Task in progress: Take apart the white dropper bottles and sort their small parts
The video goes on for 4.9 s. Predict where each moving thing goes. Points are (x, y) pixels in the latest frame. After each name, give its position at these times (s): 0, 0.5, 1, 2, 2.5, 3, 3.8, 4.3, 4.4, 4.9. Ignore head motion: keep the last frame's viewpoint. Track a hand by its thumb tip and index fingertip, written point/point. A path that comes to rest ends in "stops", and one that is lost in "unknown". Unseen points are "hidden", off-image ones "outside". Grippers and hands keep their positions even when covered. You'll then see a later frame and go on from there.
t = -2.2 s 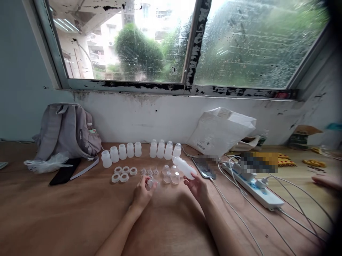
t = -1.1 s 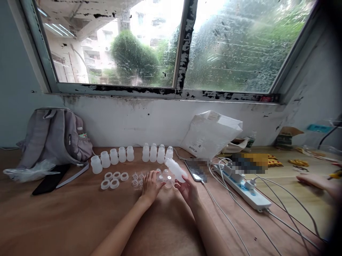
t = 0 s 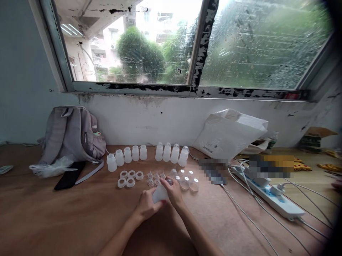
white plastic bottle: (159, 194) (151, 197) (153, 200) (145, 179) (148, 156) (149, 155) stops
white screw ring: (167, 185) (159, 181) (163, 186) (155, 198) (155, 198) (155, 198) (154, 198) (155, 194) stops
clear silicone nipple: (170, 181) (162, 173) (169, 182) (155, 194) (155, 194) (155, 194) (155, 194) (157, 191) stops
left hand: (164, 201)/(161, 200) (149, 189)/(161, 197) (153, 192)/(162, 201) (148, 182)/(143, 174) (140, 178)/(139, 172) (138, 178)/(140, 174) (142, 181)/(145, 178) (154, 203)/(161, 186) (156, 204)/(162, 187) (154, 197)/(155, 189)
right hand: (161, 179)/(166, 187) (168, 176)/(164, 176) (170, 175)/(170, 180) (156, 180)/(155, 175) (151, 154)/(152, 153) (151, 151)/(150, 150) (154, 191)/(154, 191) (157, 193)/(158, 192) stops

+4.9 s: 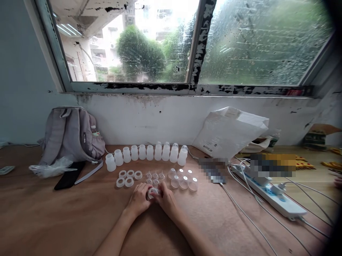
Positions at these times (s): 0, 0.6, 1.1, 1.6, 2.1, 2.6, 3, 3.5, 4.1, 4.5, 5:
white plastic bottle: (158, 152) (158, 152) (158, 152) (158, 152) (158, 152) (160, 151) (162, 157) (151, 193) (156, 194) (158, 210) (151, 212)
clear dome cap: (159, 144) (159, 144) (159, 144) (159, 144) (159, 144) (156, 149) (152, 155) (146, 179) (159, 180) (162, 183) (170, 178)
white screw ring: (151, 193) (138, 183) (138, 183) (137, 182) hidden hidden hidden hidden (138, 182) stops
clear silicone nipple: (156, 191) (164, 184) stops
white screw ring: (159, 146) (159, 146) (159, 146) (159, 146) (159, 146) (157, 151) (155, 156) (148, 183) (158, 184) (160, 190) (162, 196)
clear silicone nipple: hidden hidden hidden hidden hidden hidden hidden hidden hidden (161, 184) (165, 190)
left hand: (152, 196)/(154, 188) (139, 185)/(136, 176) (139, 185)/(134, 176) (139, 184)/(133, 175) (146, 166)/(146, 159) (163, 150)/(162, 144) (160, 158)/(157, 151) (147, 183)/(142, 175) (163, 200)/(159, 186) (163, 198)/(167, 197) (152, 197)/(167, 207)
right hand: (155, 193)/(157, 191) (165, 187)/(164, 180) (165, 184)/(164, 177) (165, 183)/(163, 180) (169, 180)/(167, 175) (174, 179)/(171, 174) (174, 178)/(172, 173) (160, 187)/(157, 187) (164, 183)/(160, 180) (166, 180)/(160, 183) (174, 175)/(167, 173)

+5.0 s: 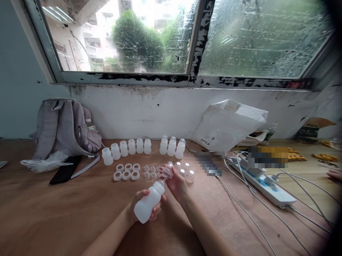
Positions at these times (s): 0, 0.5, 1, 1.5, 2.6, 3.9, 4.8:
white plastic bottle: (148, 204) (147, 195) (151, 195) (155, 194) (153, 210) (148, 206) (150, 205)
clear dome cap: (167, 171) (172, 176) (174, 183) stops
white screw ring: (159, 188) (152, 178) (152, 178) (159, 185) (160, 189) (155, 186) (158, 184)
clear silicone nipple: (162, 182) (154, 172) (153, 171) (161, 183) (162, 185) (158, 180) (159, 178)
left hand: (149, 189)/(164, 199) (147, 181)/(159, 183) (154, 186)/(158, 183) (161, 200)/(159, 189) (160, 210)/(160, 206) (149, 198)/(158, 202) (152, 192)/(164, 195)
right hand: (171, 168)/(164, 166) (171, 177)/(172, 174) (171, 175)/(172, 171) (153, 183)/(160, 188) (153, 186)/(159, 191) (160, 176)/(160, 181) unknown

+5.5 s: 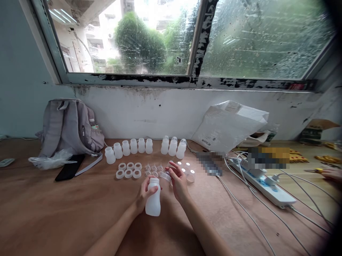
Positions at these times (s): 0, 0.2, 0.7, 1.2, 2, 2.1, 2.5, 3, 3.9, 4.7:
white plastic bottle: (153, 198) (151, 189) (150, 183) (150, 162) (157, 146) stops
white screw ring: (165, 176) (165, 177) (164, 177) (167, 176) (168, 176) (169, 176) (167, 176) (150, 186) (147, 191) (133, 182)
clear silicone nipple: (168, 171) (167, 172) (167, 172) (169, 172) (171, 172) (171, 173) (170, 172) (154, 184) (151, 190) (151, 183)
left hand: (158, 187)/(157, 180) (156, 187)/(152, 177) (154, 190)/(153, 178) (152, 168)/(150, 162) (159, 148)/(159, 141) (159, 147)/(160, 141) (156, 148)/(157, 144) (148, 191)/(151, 180) (147, 197)/(151, 186) (135, 187)/(135, 183)
right hand: (170, 168)/(171, 162) (171, 169)/(171, 163) (171, 169)/(171, 164) (173, 168)/(173, 164) (173, 168)/(173, 165) (173, 168)/(173, 165) (173, 169)/(172, 166) (156, 180)/(155, 180) (152, 190)/(150, 188) (153, 186)/(149, 181)

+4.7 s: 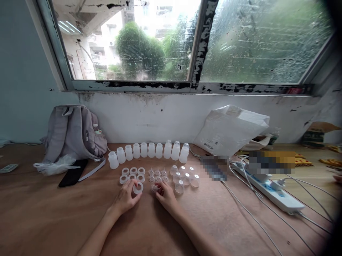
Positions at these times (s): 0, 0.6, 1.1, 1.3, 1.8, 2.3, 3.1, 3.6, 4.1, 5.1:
white plastic bottle: (168, 151) (168, 151) (168, 151) (168, 151) (168, 151) (167, 151) (156, 187) (158, 198) (158, 202) (159, 202)
clear dome cap: (169, 142) (169, 142) (169, 142) (169, 142) (169, 142) (168, 154) (167, 182) (168, 194) (170, 198) (169, 198)
white screw ring: (138, 188) (122, 187) stops
white screw ring with nipple: (168, 145) (168, 145) (168, 145) (168, 145) (168, 145) (167, 157) (163, 183) (164, 195) (165, 200) (166, 200)
left hand: (139, 193)/(139, 188) (125, 188)/(121, 183) (126, 189)/(121, 183) (126, 188)/(121, 182) (125, 186)/(120, 182) (125, 184)/(121, 180) (157, 194)/(155, 177) (154, 200)/(158, 190) (156, 206)/(161, 194) (156, 206)/(161, 193)
right hand: (158, 192)/(154, 186) (157, 189)/(153, 183) (157, 187)/(154, 184) (157, 186)/(154, 185) (171, 156)/(168, 151) (169, 148)/(168, 141) (164, 182)/(167, 177) (163, 187)/(164, 194) (167, 190)/(172, 201) (169, 189)/(173, 200)

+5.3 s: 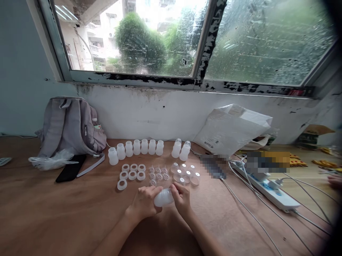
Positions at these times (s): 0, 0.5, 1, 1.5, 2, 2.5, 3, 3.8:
white plastic bottle: (161, 199) (162, 197) (152, 189) (154, 191) (152, 187) (155, 191) (150, 209) (149, 205)
clear dome cap: (172, 194) (172, 192) (183, 170) (191, 187) stops
white screw ring with nipple: (167, 196) (168, 194) (157, 185) (157, 186) (156, 181) (160, 182) (159, 185) (159, 184)
left hand: (159, 205)/(163, 191) (159, 203)/(162, 189) (153, 192)/(154, 182) (154, 193)/(154, 183) (155, 190)/(152, 180) (159, 197)/(159, 186) (155, 203)/(162, 202) (156, 204)/(160, 200)
right hand: (172, 185)/(176, 196) (173, 182)/(176, 194) (182, 172)/(184, 167) (192, 186)/(192, 182) (163, 185)/(164, 181) (153, 179)/(158, 184) (154, 185)/(155, 185) (163, 175)/(164, 179)

